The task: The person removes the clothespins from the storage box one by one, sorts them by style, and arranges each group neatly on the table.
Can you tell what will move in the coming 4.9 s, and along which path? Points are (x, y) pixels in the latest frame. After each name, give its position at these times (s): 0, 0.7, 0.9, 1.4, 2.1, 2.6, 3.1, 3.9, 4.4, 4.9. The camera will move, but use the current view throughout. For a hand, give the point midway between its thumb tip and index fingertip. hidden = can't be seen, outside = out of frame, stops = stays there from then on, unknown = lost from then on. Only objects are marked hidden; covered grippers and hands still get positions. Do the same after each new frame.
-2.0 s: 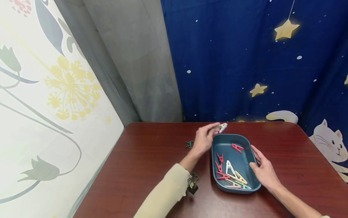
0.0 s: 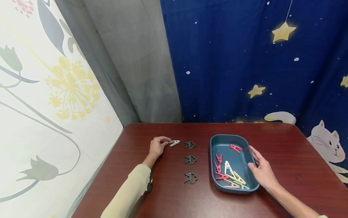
yellow clothespin: (238, 178) (238, 178) (238, 178) (238, 178) (238, 178) (238, 178) (238, 178) (244, 179) (245, 176) (245, 172)
left hand: (166, 141) (168, 139) (168, 137) (185, 121) (224, 133) (235, 148) (241, 174) (241, 178) (245, 175) (245, 172)

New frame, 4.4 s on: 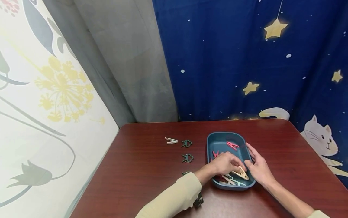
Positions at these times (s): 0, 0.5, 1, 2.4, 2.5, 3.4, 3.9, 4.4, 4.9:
yellow clothespin: (241, 173) (241, 169) (241, 163) (205, 126) (198, 125) (173, 147) (172, 151) stops
left hand: (242, 172) (241, 169) (241, 164) (197, 125) (191, 125) (164, 144) (164, 148) stops

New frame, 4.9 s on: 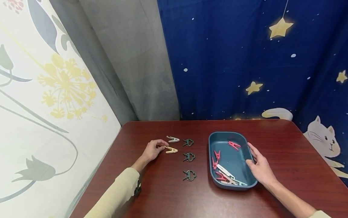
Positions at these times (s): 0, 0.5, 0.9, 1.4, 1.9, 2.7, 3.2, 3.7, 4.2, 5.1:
mint green clothespin: (240, 182) (240, 182) (240, 182) (240, 182) (240, 182) (240, 182) (240, 182) (238, 183) (235, 182) (239, 163)
left hand: (163, 147) (162, 146) (165, 131) (205, 128) (234, 149) (238, 175) (236, 182) (236, 181) (236, 181) (237, 161)

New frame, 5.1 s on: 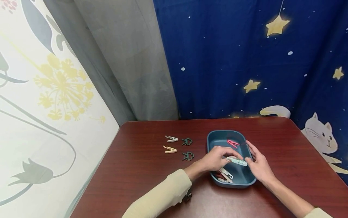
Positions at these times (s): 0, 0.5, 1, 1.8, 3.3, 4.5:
mint green clothespin: (238, 162) (235, 156) (234, 149) (188, 134) (171, 162) (168, 161)
left hand: (236, 160) (234, 152) (230, 145) (183, 133) (164, 164) (171, 141)

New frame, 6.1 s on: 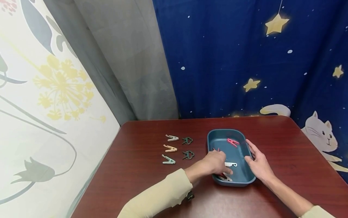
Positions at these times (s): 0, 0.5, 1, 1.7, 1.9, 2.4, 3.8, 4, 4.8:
white clothespin: (229, 164) (231, 170) (233, 169) (230, 170) (231, 171) (231, 165) (179, 154) (174, 159) (168, 172)
left hand: (224, 171) (226, 171) (232, 166) (232, 166) (233, 167) (229, 160) (174, 156) (168, 161) (162, 175)

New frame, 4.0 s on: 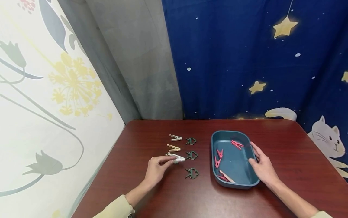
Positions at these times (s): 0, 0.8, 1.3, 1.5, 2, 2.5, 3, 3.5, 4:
white clothespin: (178, 158) (172, 170) stops
pale pink clothespin: (227, 177) (227, 177) (227, 177) (227, 177) (227, 177) (227, 177) (227, 177) (232, 179) (235, 179)
left hand: (172, 160) (165, 174) (164, 175) (162, 174) (177, 156) (218, 148) (233, 170) (231, 181) (233, 179)

